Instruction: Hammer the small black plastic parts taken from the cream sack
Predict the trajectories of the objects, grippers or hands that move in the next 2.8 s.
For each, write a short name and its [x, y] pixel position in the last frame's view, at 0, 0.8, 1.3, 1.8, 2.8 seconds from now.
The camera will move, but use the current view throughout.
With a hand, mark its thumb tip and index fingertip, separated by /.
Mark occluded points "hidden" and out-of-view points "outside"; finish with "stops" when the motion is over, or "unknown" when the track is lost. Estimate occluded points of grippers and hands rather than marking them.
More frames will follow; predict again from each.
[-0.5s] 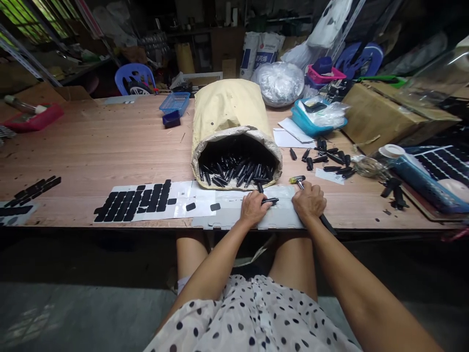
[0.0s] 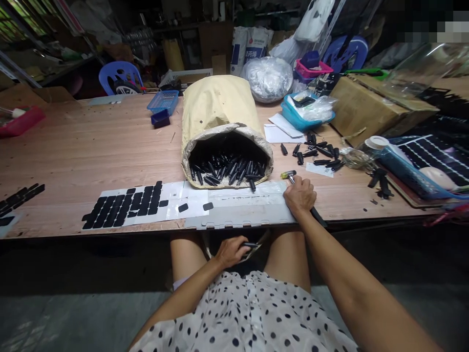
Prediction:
small hammer with yellow tip: [300, 193] [298, 192] [296, 192] [296, 193] [272, 200]
small black plastic part: [252, 185] [252, 185] [238, 190] [260, 196] [260, 197]
left hand: [248, 247]/[249, 244] [264, 227]/[259, 232] [238, 196]/[235, 196] [255, 199]/[257, 196] [258, 200]/[259, 196]
right hand: [292, 186]/[293, 179] [290, 186]/[291, 179] [288, 185]/[290, 179] [289, 184]/[289, 178] [273, 203]/[264, 193]

